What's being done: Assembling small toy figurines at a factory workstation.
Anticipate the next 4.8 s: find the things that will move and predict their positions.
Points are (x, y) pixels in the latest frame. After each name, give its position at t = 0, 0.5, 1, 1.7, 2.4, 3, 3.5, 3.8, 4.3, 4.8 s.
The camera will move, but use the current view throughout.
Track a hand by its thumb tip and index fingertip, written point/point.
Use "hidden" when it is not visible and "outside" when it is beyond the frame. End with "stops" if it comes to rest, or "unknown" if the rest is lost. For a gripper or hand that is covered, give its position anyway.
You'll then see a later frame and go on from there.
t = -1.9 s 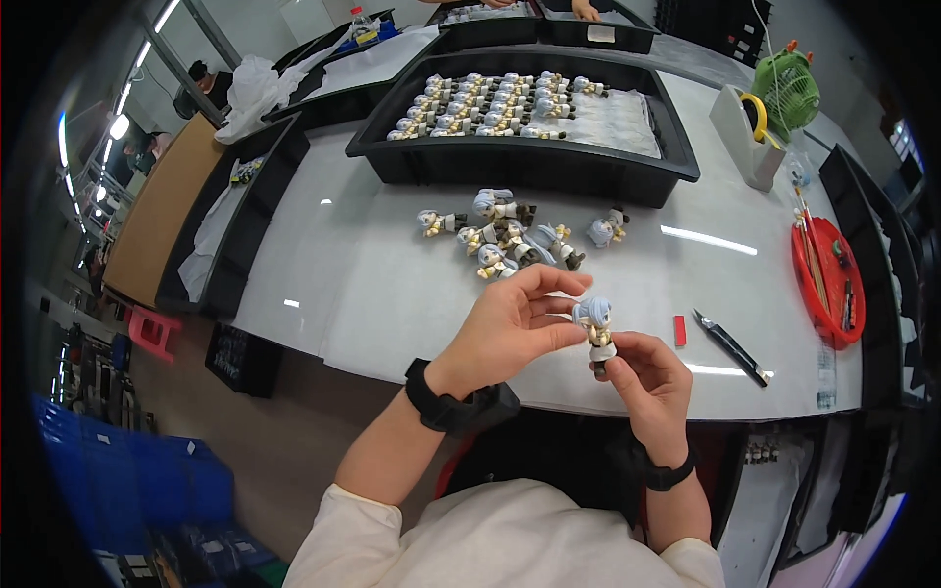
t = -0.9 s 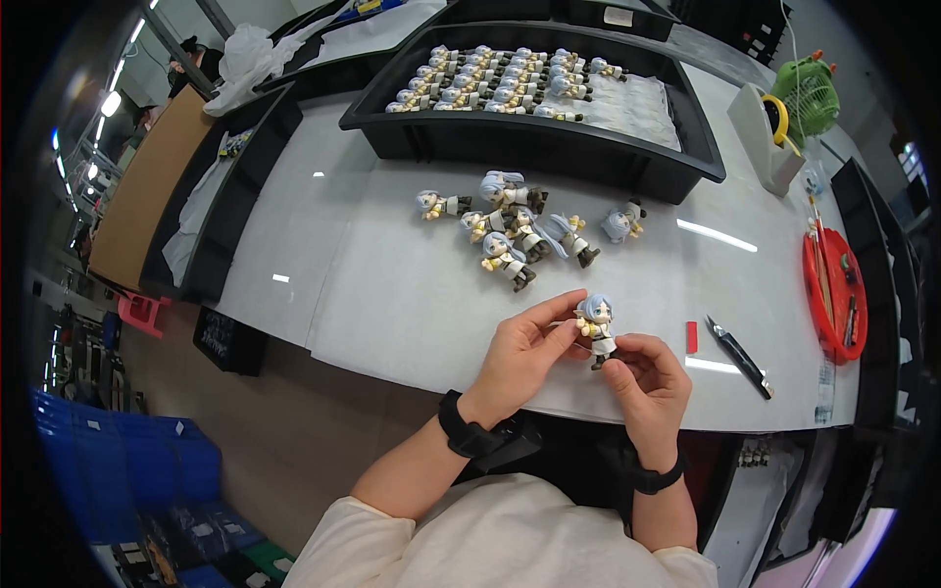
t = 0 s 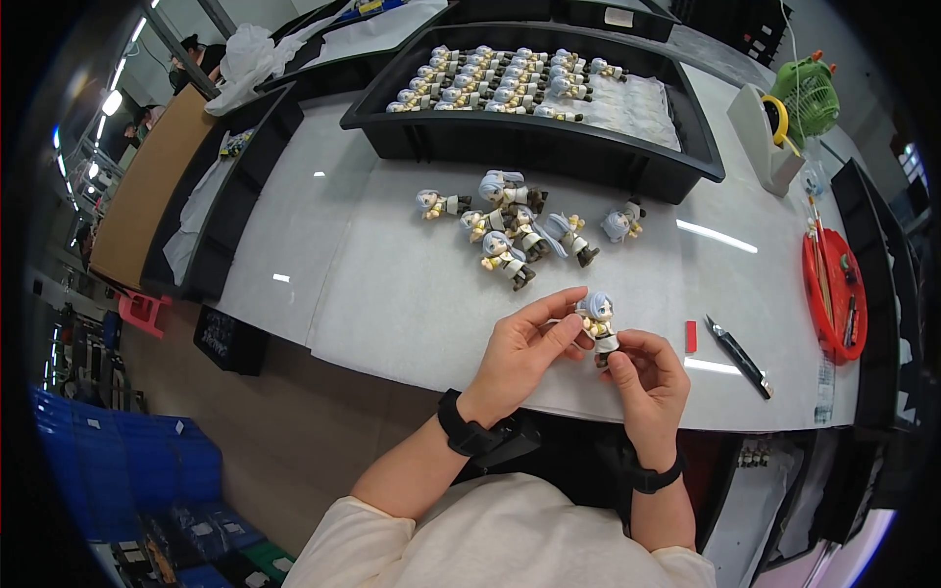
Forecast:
blue-haired toy figurine: (598, 328) (597, 326) (599, 326) (597, 331) (598, 330) (593, 332) (592, 331) (593, 331) (589, 338) (827, 446)
left hand: (577, 322)/(587, 292) (585, 330)/(584, 290) (577, 333)/(582, 293) (599, 360)/(591, 293) (597, 354)/(586, 295) (590, 353)/(581, 292) (588, 355)/(582, 292) (589, 360)/(581, 295) (576, 369)/(581, 317) (559, 365)/(571, 310)
right hand: (617, 356)/(621, 334) (608, 360)/(620, 335) (608, 359)/(625, 324) (597, 368)/(630, 326) (596, 372)/(629, 328) (591, 374)/(621, 331) (595, 369)/(619, 330) (604, 370)/(621, 332) (615, 360)/(612, 324) (811, 455)/(824, 452)

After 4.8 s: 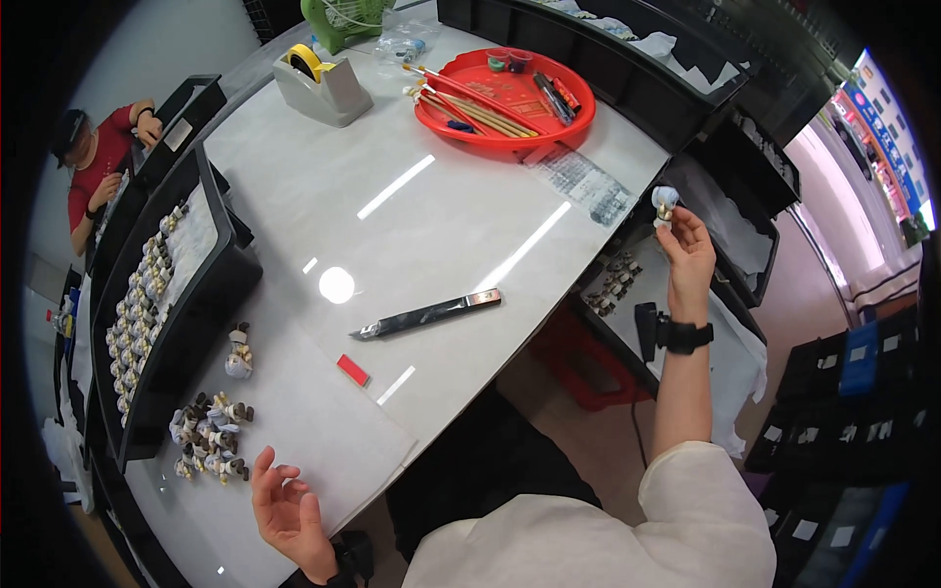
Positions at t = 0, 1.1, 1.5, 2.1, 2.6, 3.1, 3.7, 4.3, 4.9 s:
blue-haired toy figurine: (238, 353) (238, 353) (245, 344) (296, 450) (308, 445) (306, 452) stops
left hand: (310, 497)/(269, 465) (289, 485)/(273, 452) (251, 364)/(230, 346) (285, 481)/(260, 444) (289, 465)/(276, 439) (285, 466)/(274, 444) (295, 468)/(282, 441) (290, 468)/(280, 444) (323, 477)/(278, 439)
right hand: (656, 235)/(669, 214) (672, 230)/(674, 218) (563, 311)/(557, 293) (329, 470)/(315, 436) (338, 476)/(330, 445) (332, 470)/(318, 440) (343, 472)/(313, 426) (335, 467)/(313, 419) (343, 471)/(310, 433)

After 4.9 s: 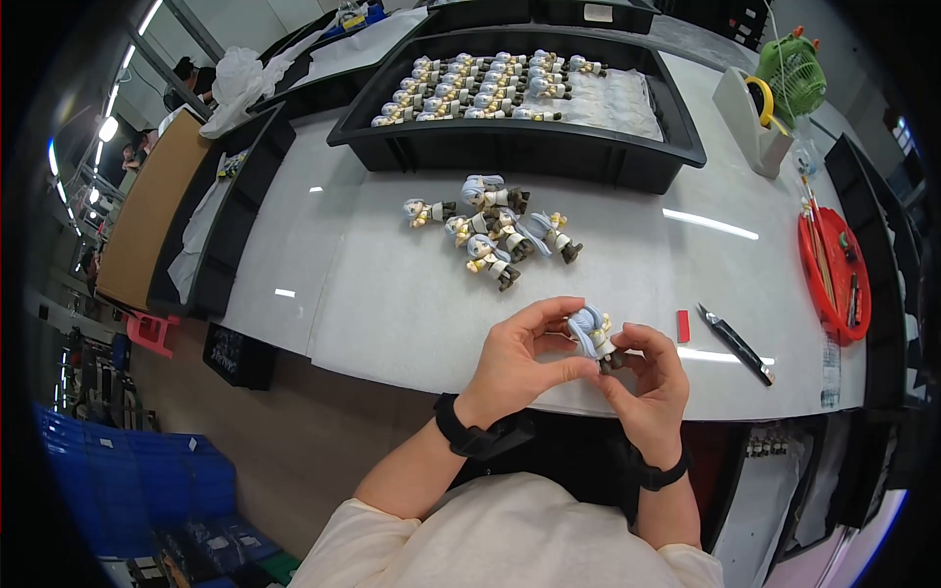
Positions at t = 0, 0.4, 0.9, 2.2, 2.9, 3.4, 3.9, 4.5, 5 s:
blue-haired toy figurine: (594, 337) (592, 336) (585, 338) (790, 445) (783, 440) (783, 440) hidden hidden hidden
white liner sheet: (762, 494) (762, 494) (762, 494) (762, 494) (762, 494) (747, 527) (826, 467) (798, 444) (792, 438)
left hand: (592, 363)/(584, 301) (590, 363)/(582, 303) (585, 370)/(578, 300) (532, 347)/(553, 321) (550, 349)/(555, 337) (560, 355)/(565, 343) stops
right hand: (600, 375)/(625, 329) (598, 375)/(622, 328) (618, 366)/(624, 326) (789, 455)/(792, 450) (760, 543)/(773, 539) outside (806, 427)/(811, 428) (756, 385)/(763, 371) (779, 434)/(776, 448)

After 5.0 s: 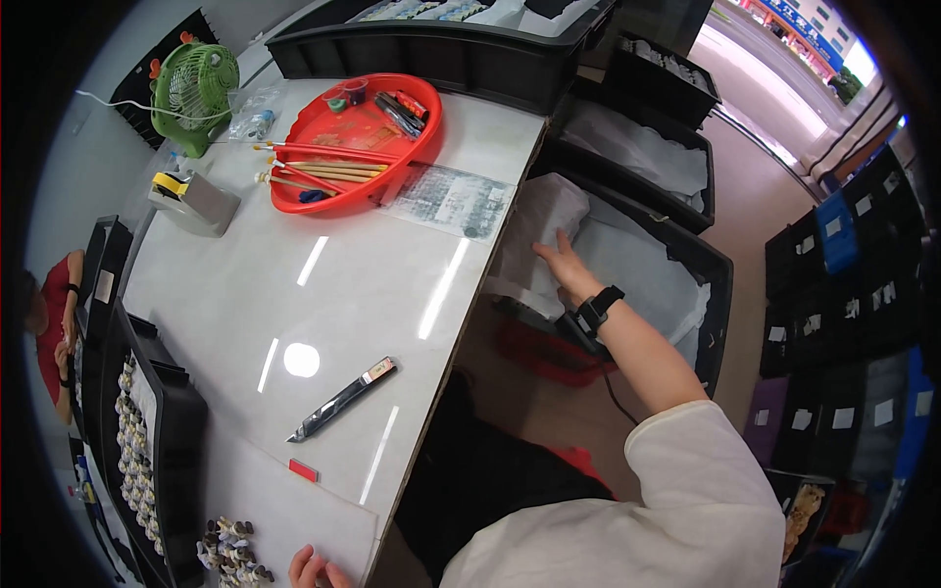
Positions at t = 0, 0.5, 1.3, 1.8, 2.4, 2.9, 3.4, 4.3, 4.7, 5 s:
blue-haired toy figurine: hidden hidden outside (228, 573) (288, 585) (287, 567) (286, 569) (280, 568) stops
white liner sheet: (541, 243) (536, 244) (473, 388) stops
left hand: (327, 565)/(314, 555) (330, 572)/(318, 561) (349, 586)/(338, 583) outside/(220, 566) outside/(265, 572) (287, 578)/(266, 555) stops
right hand: (536, 246)/(560, 239) (544, 212)/(569, 198) (545, 247)/(542, 224) (342, 576)/(316, 565) (322, 582)/(285, 556) (318, 575)/(298, 549) (317, 575)/(296, 549) (298, 566)/(295, 550) (297, 565)/(296, 551) (305, 567)/(293, 546)

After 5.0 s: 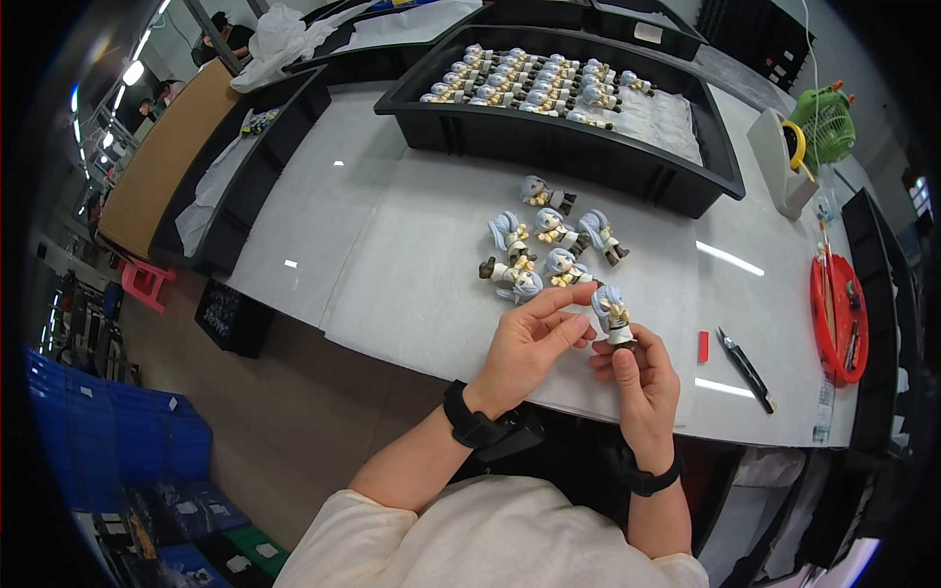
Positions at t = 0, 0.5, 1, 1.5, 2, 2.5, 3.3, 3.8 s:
blue-haired toy figurine: (615, 318) (604, 329) (608, 330) (609, 332) (604, 332) (602, 333) (605, 328) (603, 338)
left hand: (582, 323)/(592, 286) (596, 343)/(598, 291) (589, 338)/(596, 289) (587, 329)/(598, 293) (593, 340)/(597, 294) stops
right hand: (619, 350)/(618, 328) (605, 369)/(622, 341) (599, 372)/(643, 339) unknown

